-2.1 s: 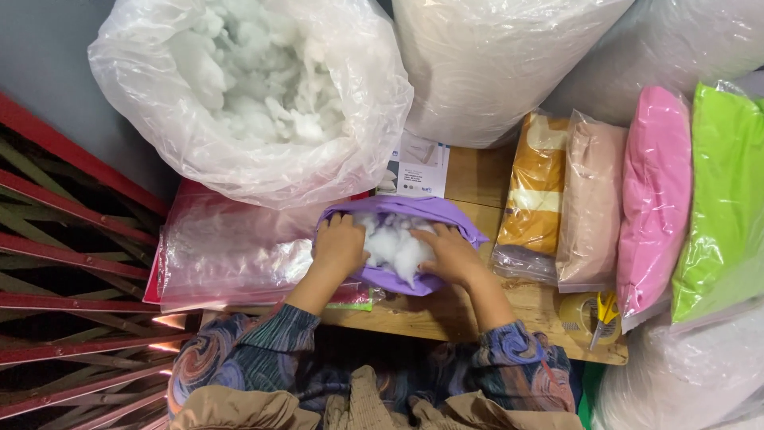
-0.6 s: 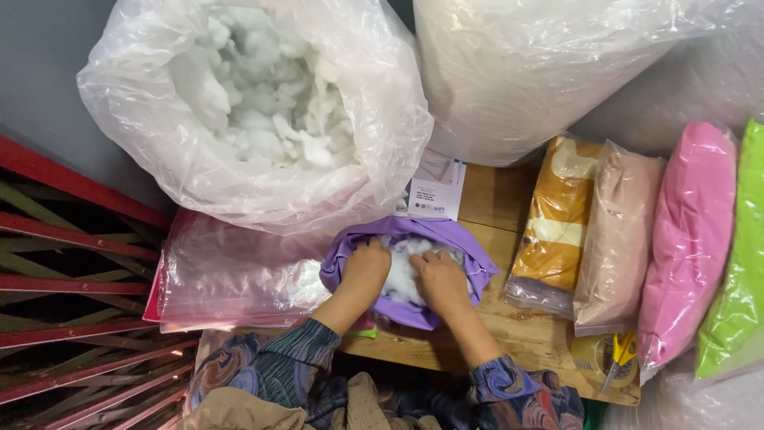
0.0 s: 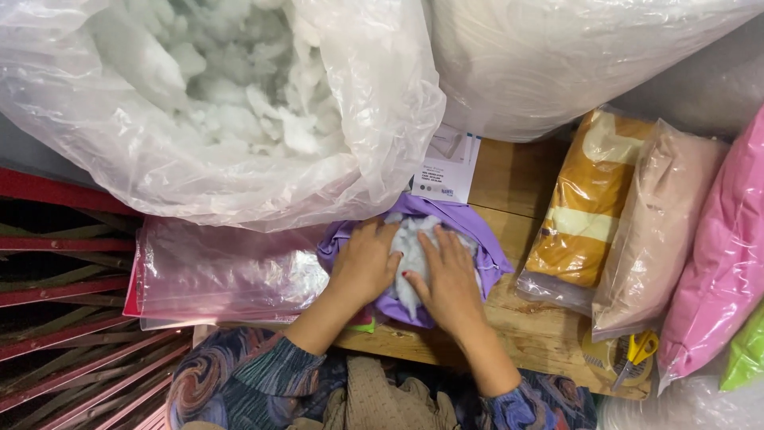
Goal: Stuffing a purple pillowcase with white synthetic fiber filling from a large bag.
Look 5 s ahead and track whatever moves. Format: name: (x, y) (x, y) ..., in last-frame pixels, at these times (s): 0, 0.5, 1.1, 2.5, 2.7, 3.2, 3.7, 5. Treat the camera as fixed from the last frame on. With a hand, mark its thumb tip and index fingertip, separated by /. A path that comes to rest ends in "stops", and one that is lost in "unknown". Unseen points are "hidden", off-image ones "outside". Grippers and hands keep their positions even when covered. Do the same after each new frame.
purple pillowcase: (414, 257) (416, 266) (432, 266) (416, 283) (419, 280) (414, 277) (416, 272) (340, 314)
left hand: (396, 257)/(395, 230) (386, 260)/(387, 245) (366, 273)/(371, 242) (408, 245)/(414, 237) (419, 274)/(430, 237) (406, 263)/(412, 234) (405, 272)/(419, 241) (258, 123)/(240, 63)
right hand: (407, 274)/(421, 235) (409, 284)/(406, 251) (399, 271)/(392, 272) (452, 281)/(449, 256) (428, 282)/(433, 248) (429, 273)/(435, 242) (433, 294)/(431, 253) (294, 125)/(266, 57)

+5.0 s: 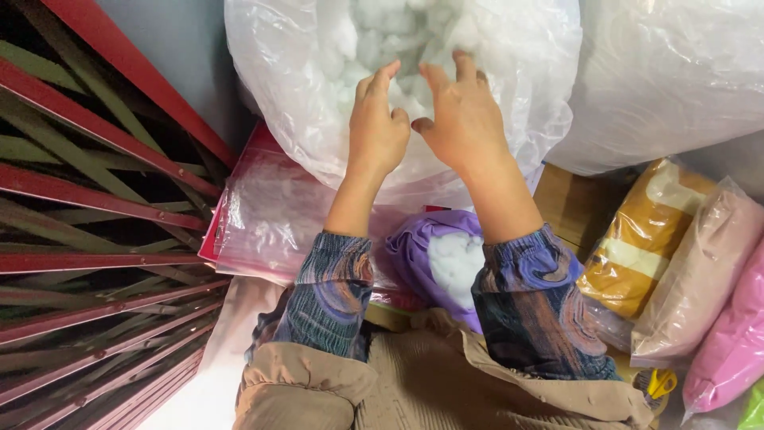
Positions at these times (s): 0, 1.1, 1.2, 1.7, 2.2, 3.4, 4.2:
purple pillowcase: (444, 263) (444, 263) (444, 263) (444, 263) (444, 263) (471, 280) (463, 279)
small tuft of white fiber: hidden (497, 202) (475, 152) (404, 89) (486, 145) (484, 272) hidden
left hand: (392, 119)/(396, 65) (499, 204)/(499, 193) (460, 149)/(459, 135) (404, 91)/(392, 77) (482, 164)/(477, 141) (458, 272)/(474, 250) (465, 279)/(465, 274)
right hand: (424, 128)/(425, 67) (512, 217)/(514, 196) (486, 165)/(487, 138) (416, 105)/(414, 92) (486, 184)/(492, 133) (490, 296)/(495, 263) (490, 324)/(475, 302)

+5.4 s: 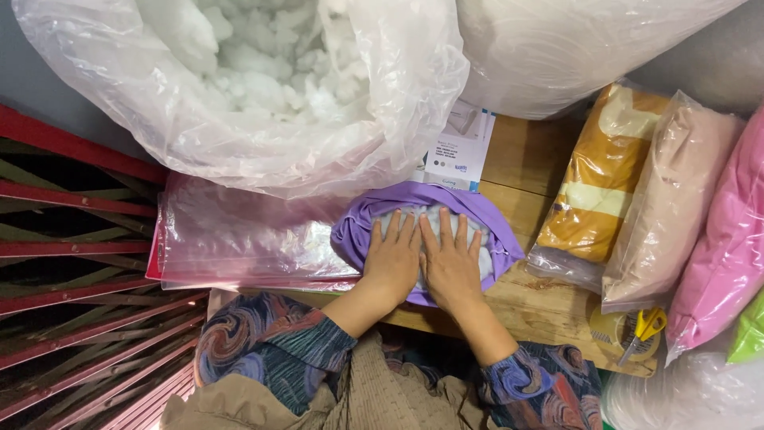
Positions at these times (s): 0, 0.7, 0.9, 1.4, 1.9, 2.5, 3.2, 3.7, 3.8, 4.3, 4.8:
large clump of white fiber: hidden hidden hidden hidden hidden (226, 7) (268, 46) (306, 97) (321, 124) (425, 189) (472, 231)
left hand: (416, 257)/(417, 225) (420, 245)/(425, 209) (411, 254)/(414, 221) (396, 162)/(404, 139) (204, 49)/(162, 25) (192, 27)/(185, 28) (242, 48)/(254, 34) (238, 103)/(304, 92) (265, 115)/(337, 99) (418, 191)/(431, 180) (477, 219)/(474, 236)
right hand: (422, 256)/(424, 219) (431, 254)/(435, 215) (421, 257)/(425, 220) (413, 227)/(416, 189) (199, 23)/outside (237, 29)/(212, 8) (267, 67)/(261, 41) (294, 96)/(286, 56) (324, 130)/(314, 98) (403, 232)/(427, 201) (477, 226)/(484, 209)

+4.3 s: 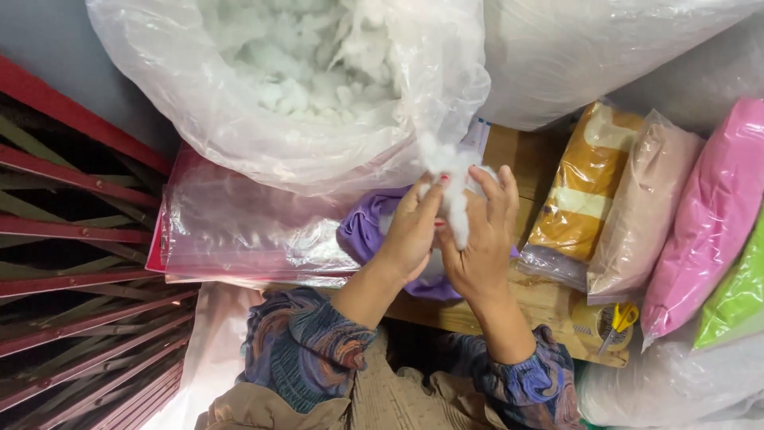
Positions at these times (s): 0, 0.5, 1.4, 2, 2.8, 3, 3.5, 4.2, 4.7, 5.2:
large clump of white fiber: (451, 182) (486, 225) (465, 240) (450, 235) (448, 231) (442, 233) (453, 237) stops
left hand: (442, 184)/(454, 175) (490, 214)/(486, 230) (449, 239)/(454, 215) (436, 242)/(448, 221) (422, 238)/(434, 213) (429, 241)/(440, 226) (433, 232)/(439, 223) (432, 225)/(429, 190) (444, 253)/(451, 216) (433, 234)/(444, 189)
right hand: (434, 218)/(454, 192) (492, 220)/(497, 205) (477, 240)/(483, 223) (446, 255)/(452, 211) (461, 250)/(462, 201) (450, 249)/(448, 226) (460, 253)/(463, 216) (459, 246)/(463, 208) (447, 244)/(446, 233) (473, 255)/(468, 220)

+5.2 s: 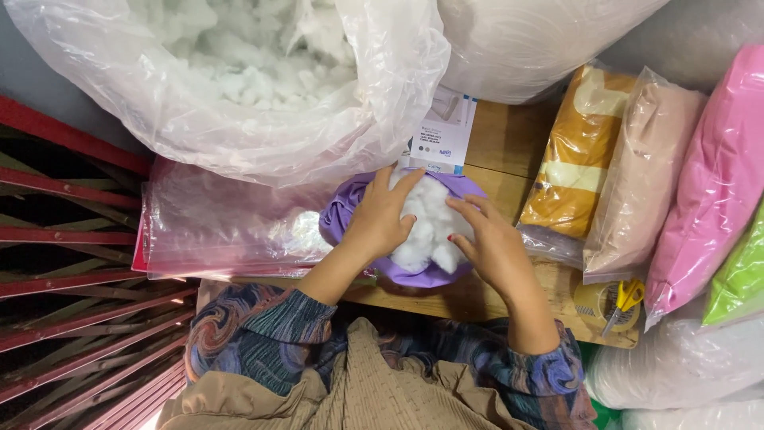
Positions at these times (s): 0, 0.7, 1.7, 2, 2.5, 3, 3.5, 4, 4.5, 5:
left hand: (411, 219)/(421, 171) (396, 231)/(404, 226) (394, 218)/(403, 221) (395, 229)/(403, 218) (385, 216)/(397, 204) (426, 240)/(429, 204) (401, 236)/(424, 211) (417, 227)/(415, 199) (396, 224)/(404, 202) (378, 228)/(394, 204)
right hand: (455, 239)/(448, 202) (414, 236)/(411, 206) (427, 217)/(422, 198) (415, 254)/(418, 207) (428, 227)/(417, 193) (472, 259)/(459, 230) (453, 232)/(445, 212) (471, 240)/(466, 192) (423, 234)/(427, 197) (424, 230)/(428, 197)

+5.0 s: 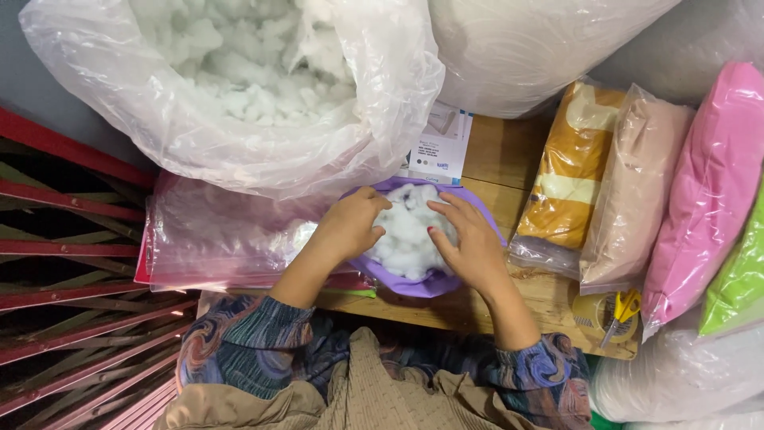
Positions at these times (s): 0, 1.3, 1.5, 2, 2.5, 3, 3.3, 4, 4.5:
purple pillowcase: (415, 235) (412, 236) (410, 239) (416, 238) (412, 236) (417, 231) (413, 235) (412, 236) (380, 240)
left hand: (376, 238)/(392, 215) (410, 255)/(409, 208) (413, 259)/(408, 209) (412, 268)/(414, 205) (406, 270)/(412, 204) (373, 218)/(390, 192) (372, 240)/(386, 199) (404, 240)/(409, 204) (359, 146)/(366, 110)
right hand: (421, 240)/(425, 207) (419, 242)/(425, 208) (420, 243)/(429, 210) (416, 241)/(419, 206) (415, 237)/(419, 204) (400, 263)/(390, 217) (399, 263)/(391, 217) (416, 240)/(418, 206) (362, 213)/(356, 183)

